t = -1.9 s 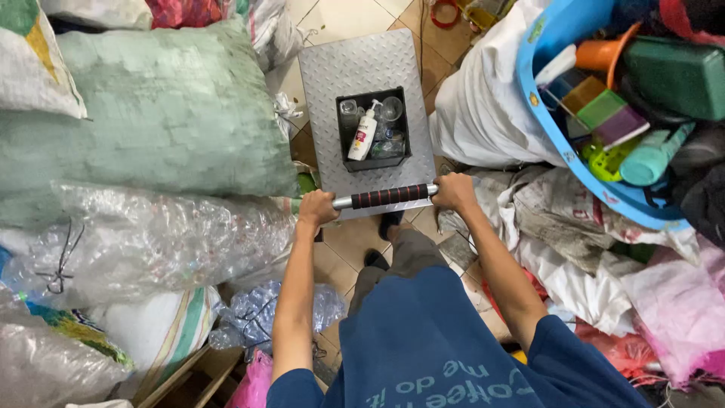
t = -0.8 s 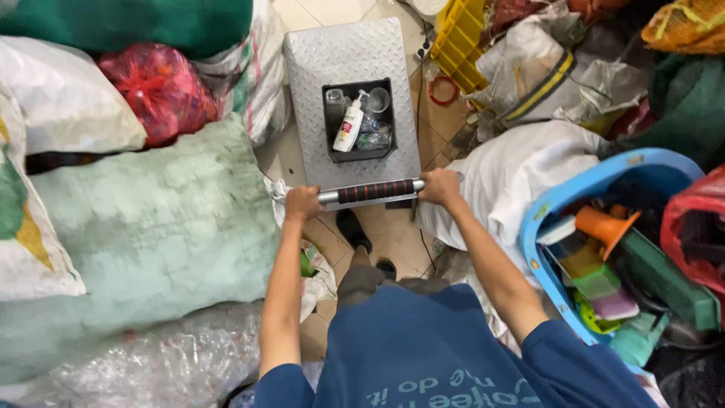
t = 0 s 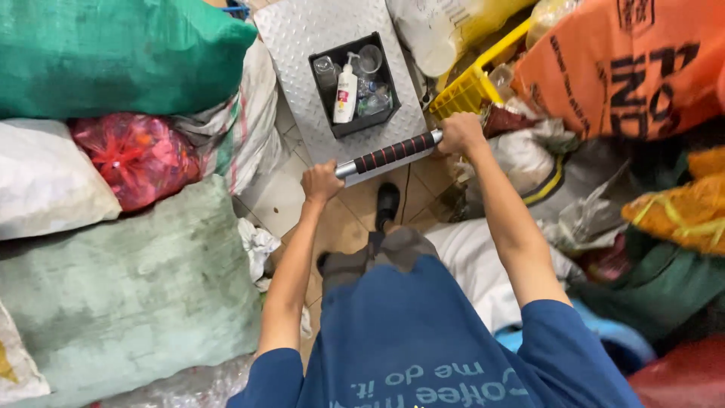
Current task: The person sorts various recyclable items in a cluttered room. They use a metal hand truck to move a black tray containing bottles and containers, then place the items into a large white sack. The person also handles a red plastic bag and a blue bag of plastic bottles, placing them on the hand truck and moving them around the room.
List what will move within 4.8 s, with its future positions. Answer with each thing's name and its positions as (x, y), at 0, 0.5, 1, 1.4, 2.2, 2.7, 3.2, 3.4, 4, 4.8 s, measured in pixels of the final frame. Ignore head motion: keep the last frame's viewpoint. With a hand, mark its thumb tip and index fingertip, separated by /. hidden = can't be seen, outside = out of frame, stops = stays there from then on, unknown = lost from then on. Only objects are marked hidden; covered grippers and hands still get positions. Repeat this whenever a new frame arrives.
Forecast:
metal hand truck: (340, 77) (335, 28) outside outside outside outside outside outside outside outside
left hand: (339, 178)/(336, 169) (323, 105)/(319, 99) (268, 38)/(264, 33) outside outside outside outside outside outside outside
right hand: (444, 144)/(445, 134) (429, 60)/(426, 52) outside outside outside outside outside outside outside outside

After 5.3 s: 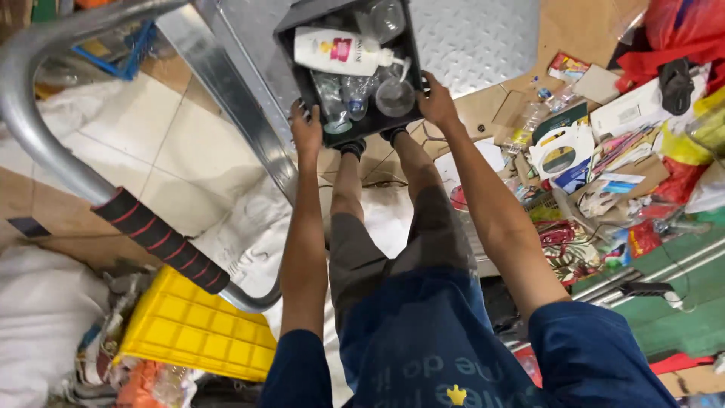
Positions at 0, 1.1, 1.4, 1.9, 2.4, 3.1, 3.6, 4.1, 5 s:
black tray of bottles and cups: (353, 68) (414, 146) (419, 179) (435, 235) (426, 256) (392, 281) (387, 314) (393, 303) (393, 303)
left hand: (310, 100)/(293, 94) (436, 229)/(424, 227) (464, 240)/(457, 239) (490, 282)/(487, 278) (476, 294)/(477, 291) (444, 314)/(444, 311) (432, 327)/(441, 330) (442, 282)/(441, 279) outside
right hand: (417, 91)/(420, 70) (465, 140)/(450, 129) (440, 197)/(421, 194) (436, 266)/(423, 260) (406, 294)/(396, 292) (372, 330)/(366, 326) (392, 353)/(384, 355) (411, 304)/(408, 304) outside

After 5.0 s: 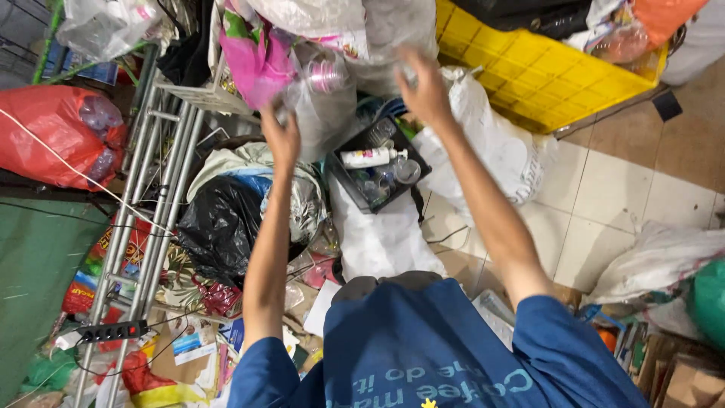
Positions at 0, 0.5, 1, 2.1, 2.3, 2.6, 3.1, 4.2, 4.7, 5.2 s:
large white sack tied with green string: (312, 14) outside outside (307, 34) (307, 32) (508, 50) stops
open white printed sack of plastic containers: (489, 153) (489, 153) (489, 153) (489, 153) (489, 153) (489, 153) (489, 153) (489, 153) (489, 153) (504, 133)
left hand: (290, 109)/(278, 97) (334, 154)/(327, 146) (335, 195)/(333, 188) (346, 186)/(348, 180) (350, 190)/(351, 184) (366, 200)/(368, 195) (429, 225)/(431, 222) (549, 232)/(547, 226) (468, 146)/(460, 137) (485, 128)/(468, 130)

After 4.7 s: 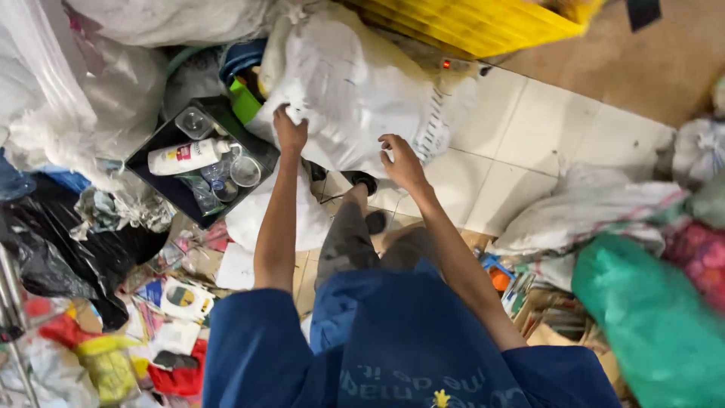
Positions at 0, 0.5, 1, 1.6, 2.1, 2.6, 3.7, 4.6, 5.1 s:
open white printed sack of plastic containers: (357, 96) (355, 98) (355, 109) (390, 94) (345, 81) (341, 88) (347, 105) (327, 76) (327, 76)
left hand: (302, 118)/(289, 105) (324, 90)/(307, 91) (411, 126)/(401, 116) (447, 187)/(450, 165) (360, 139)/(356, 117) (337, 145)/(337, 127) (329, 133)/(324, 125) outside outside
right hand: (379, 155)/(380, 143) (405, 150)/(402, 141) (417, 87)/(398, 82) (481, 146)/(460, 144) (396, 93)/(382, 80) (399, 104)/(387, 89) (520, 158)/(524, 141) outside unknown

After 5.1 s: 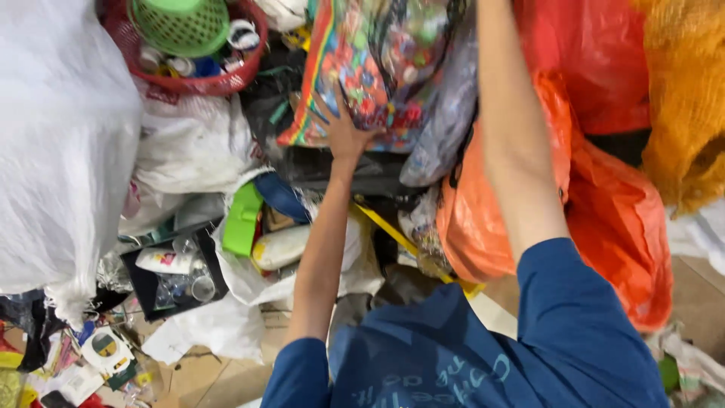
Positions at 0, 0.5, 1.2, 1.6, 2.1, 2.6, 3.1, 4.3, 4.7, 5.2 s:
red striped plastic bag: (374, 74) (365, 66) (357, 105) (378, 158) (376, 214) (369, 220) (376, 199) outside outside outside
left hand: (387, 133)/(333, 83) (377, 141)/(327, 96) (335, 166)/(283, 118) (384, 202)/(409, 152) (386, 257)/(390, 238) (401, 287)/(400, 266) (313, 247)/(325, 231) outside/(279, 396) outside outside

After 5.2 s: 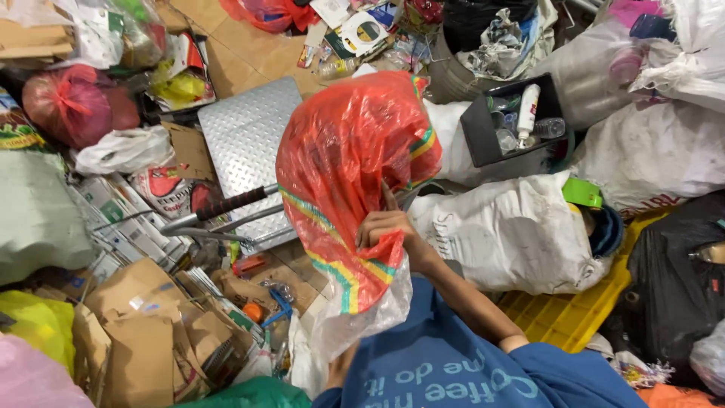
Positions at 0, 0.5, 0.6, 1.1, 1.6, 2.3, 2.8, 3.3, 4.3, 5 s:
red striped plastic bag: (353, 187) (339, 193) (333, 192) (301, 161) (252, 138) (292, 200) (285, 192) (280, 185) stops
left hand: (356, 283)/(363, 278) (343, 299)/(348, 292) (366, 304)/(369, 297) (337, 280)/(339, 275) (295, 231)/(292, 228) (259, 198)/(254, 195) (268, 213)/(267, 205) (323, 183)/(320, 167) (475, 249)/(485, 242) (552, 250)/(573, 239)
right hand: (363, 251)/(382, 248) (343, 242)/(363, 241) (337, 239)/(356, 238) (303, 183)/(315, 181) (244, 135)/(249, 129) (289, 213)/(286, 210) (268, 206)/(270, 194) (371, 268)/(378, 258) (482, 299)/(499, 301) (557, 288)/(573, 292)

